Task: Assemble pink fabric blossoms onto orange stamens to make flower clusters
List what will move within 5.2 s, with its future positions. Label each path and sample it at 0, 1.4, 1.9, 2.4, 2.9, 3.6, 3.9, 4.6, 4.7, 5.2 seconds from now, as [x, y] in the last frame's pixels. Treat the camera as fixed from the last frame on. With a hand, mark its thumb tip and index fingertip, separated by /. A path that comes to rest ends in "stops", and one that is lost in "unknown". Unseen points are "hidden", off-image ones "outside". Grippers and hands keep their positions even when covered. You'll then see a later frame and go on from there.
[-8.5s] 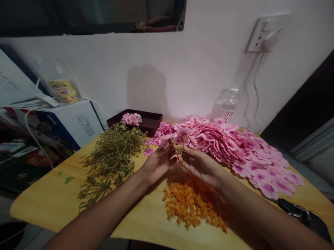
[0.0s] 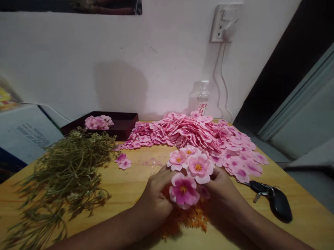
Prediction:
pink flower cluster on green stem: [189, 174] [186, 176] [188, 175] [190, 175] [191, 177] [186, 184] [176, 174] [137, 148] [140, 147] [143, 149]
light pink fabric blossom: hidden hidden hidden hidden hidden hidden hidden [184, 159] [175, 158] [162, 164]
left hand: [183, 191]/[187, 192] [192, 201]/[187, 164] [188, 196]/[196, 188] [185, 197]/[199, 192] [185, 184]/[188, 191] [185, 185]/[187, 176] [178, 179]/[170, 163] [153, 159]/[150, 152] [159, 164]/[157, 154] [158, 164]/[153, 152]
right hand: [190, 178]/[191, 173] [195, 176]/[189, 170] [197, 165]/[194, 160] [201, 161]/[197, 157] [194, 174]/[191, 167] [193, 180]/[188, 179] [195, 171]/[191, 169] [205, 160]/[199, 158] [188, 164]/[177, 159] [187, 173]/[176, 167]

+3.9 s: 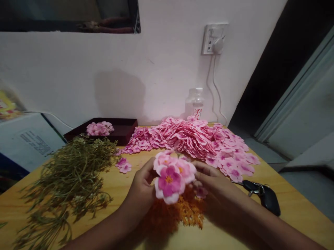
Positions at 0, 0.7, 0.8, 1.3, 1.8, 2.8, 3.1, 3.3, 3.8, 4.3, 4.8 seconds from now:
pink flower cluster on green stem: [173, 175] [137, 152] [140, 151] [142, 153] [136, 152] [136, 154] [125, 151] stops
light pink fabric blossom: hidden [181, 162] [172, 160] [161, 167] [156, 166] [157, 169] [147, 159] stops
small pink fabric blossom: [200, 192] [200, 192] [200, 192] [200, 192] [199, 191] [158, 167] [147, 159] [145, 158] [145, 158] hidden hidden
left hand: [174, 179]/[167, 165] [152, 162]/[150, 156] [157, 166]/[155, 157] [157, 167]/[151, 156] [154, 163]/[148, 156] [156, 166]/[149, 156] [145, 158]/[138, 149] [144, 157]/[136, 149] [143, 157]/[136, 148] [145, 157]/[138, 151] [145, 157]/[140, 148]
right hand: [190, 172]/[187, 170] [199, 162]/[194, 160] [183, 165]/[174, 161] [183, 174]/[173, 169] [197, 184]/[201, 188] [163, 165]/[165, 164] [157, 181]/[156, 182] [150, 185]/[151, 185] [150, 185]/[151, 188] [150, 159]/[151, 158] [147, 161]/[149, 160]

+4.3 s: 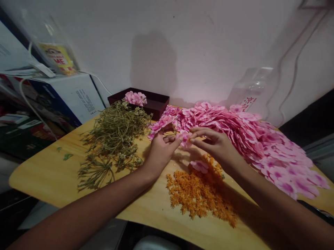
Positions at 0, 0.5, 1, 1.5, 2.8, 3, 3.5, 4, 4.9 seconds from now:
pink flower cluster on green stem: [164, 126] [166, 126] [168, 125] [170, 127] [172, 126] [177, 127] [178, 129] [180, 132] [178, 133]
light pink fabric blossom: [184, 139] [185, 140] [187, 140] [189, 142] [191, 141] hidden hidden hidden hidden
left hand: [186, 136]/[178, 128] [188, 137]/[179, 126] [189, 140]/[182, 126] [189, 142]/[183, 130] [186, 143]/[182, 133] [178, 135]/[184, 135] [181, 142]/[183, 143] [176, 139]/[179, 137] [179, 141]/[183, 135]
right hand: [192, 140]/[191, 140] [188, 142]/[189, 141] [191, 144]/[192, 138] [191, 146]/[190, 139] [189, 146]/[190, 135] [198, 138]/[202, 131] [188, 138]/[200, 132] [199, 132]/[210, 129] [201, 132]/[213, 129]

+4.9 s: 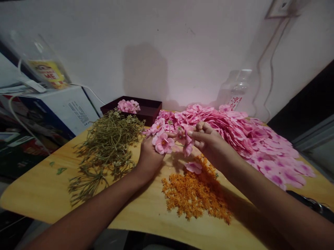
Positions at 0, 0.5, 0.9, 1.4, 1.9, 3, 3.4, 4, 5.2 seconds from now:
pink flower cluster on green stem: [169, 138] [166, 141] [167, 140] [167, 142] [167, 143] [168, 145] [166, 143] [194, 136] [155, 127]
left hand: [171, 145]/[174, 138] [178, 146]/[177, 138] [179, 153]/[178, 145] unknown
right hand: [189, 134]/[200, 131] [186, 139]/[198, 133] [188, 137]/[200, 131] [186, 139]/[201, 134] [185, 141]/[198, 138] [185, 136]/[190, 136] [183, 144]/[182, 144] [194, 130]/[196, 126] [208, 150]/[215, 156]

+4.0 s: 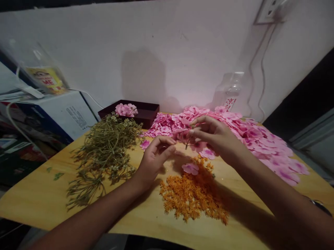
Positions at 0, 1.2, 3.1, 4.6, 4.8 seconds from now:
pink flower cluster on green stem: [189, 138] [152, 130] hidden [151, 123] [151, 123]
light pink fabric blossom: [207, 153] [202, 151] hidden [159, 130] [160, 131]
small pink fabric blossom: hidden hidden [147, 146] [161, 130] [162, 131]
left hand: [175, 148]/[173, 148] [155, 135]/[156, 129] unknown
right hand: [189, 132]/[191, 128] [204, 151]/[211, 157] [153, 144]/[155, 146] [170, 159]/[169, 160] [168, 174]/[166, 177]

